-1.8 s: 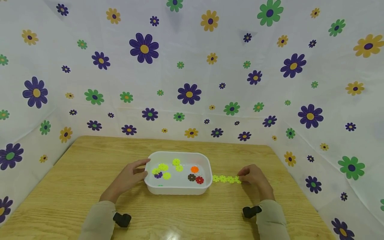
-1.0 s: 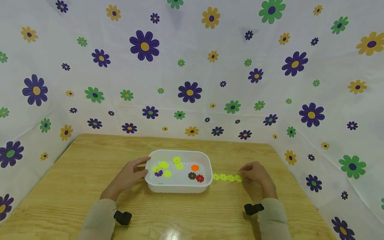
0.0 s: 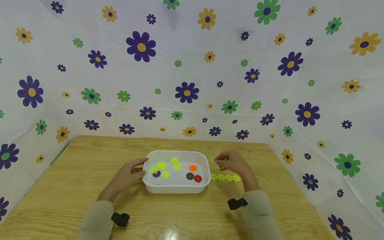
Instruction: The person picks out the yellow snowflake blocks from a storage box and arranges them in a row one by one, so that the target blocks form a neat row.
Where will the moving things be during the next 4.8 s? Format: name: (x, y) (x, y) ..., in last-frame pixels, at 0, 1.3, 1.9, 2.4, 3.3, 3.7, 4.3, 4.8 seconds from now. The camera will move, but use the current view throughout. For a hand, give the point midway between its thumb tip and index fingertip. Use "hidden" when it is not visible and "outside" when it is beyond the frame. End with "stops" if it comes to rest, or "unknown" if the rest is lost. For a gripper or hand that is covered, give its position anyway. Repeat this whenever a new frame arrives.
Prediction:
yellow snowflake block: (165, 175) (165, 175) (164, 175) (168, 172) (196, 165) (206, 165) (220, 167) (230, 170)
right hand: (216, 160) (172, 169) (168, 173) (172, 168) (198, 161) (208, 161) (221, 163) (231, 166)

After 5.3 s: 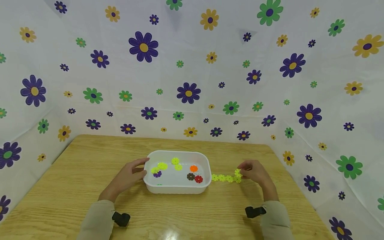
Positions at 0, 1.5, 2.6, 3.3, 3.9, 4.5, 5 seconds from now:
yellow snowflake block: (238, 173) (245, 178) stops
right hand: (239, 169) (246, 175) (247, 173) (232, 165) (209, 161) (194, 162) (182, 165)

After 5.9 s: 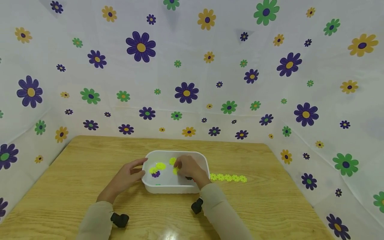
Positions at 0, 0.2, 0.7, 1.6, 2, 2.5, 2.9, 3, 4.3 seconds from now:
yellow snowflake block: (176, 171) (176, 172) (178, 172) (192, 166) (201, 164) (214, 164) (223, 166) (224, 166) (243, 170)
right hand: (179, 169) (178, 170) (179, 168) (194, 162) (203, 160) (216, 160) (224, 162) (225, 162) (243, 166)

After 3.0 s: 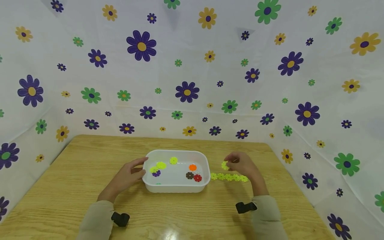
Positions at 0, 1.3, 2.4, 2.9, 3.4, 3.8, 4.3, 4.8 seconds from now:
yellow snowflake block: (225, 165) (243, 170) (250, 175) stops
right hand: (226, 161) (243, 166) (251, 170) (252, 172) (252, 174) (252, 172) (252, 169) (241, 163)

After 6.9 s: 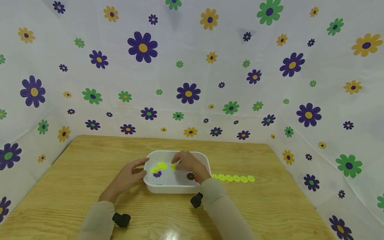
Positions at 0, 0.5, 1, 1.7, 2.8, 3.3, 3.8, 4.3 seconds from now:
yellow snowflake block: (173, 167) (172, 171) (173, 172) (189, 165) (220, 168) (231, 170) (242, 172) (253, 171)
right hand: (175, 164) (175, 170) (175, 168) (190, 162) (220, 164) (232, 167) (243, 168) (254, 167)

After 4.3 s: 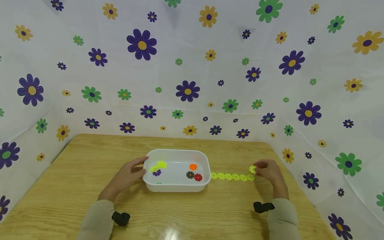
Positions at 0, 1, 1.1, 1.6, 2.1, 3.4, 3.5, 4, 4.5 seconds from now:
yellow snowflake block: (253, 169) (257, 178) stops
right hand: (254, 166) (258, 172) (258, 173) (258, 172) (242, 164) (196, 156) (193, 157) (179, 160) (168, 162)

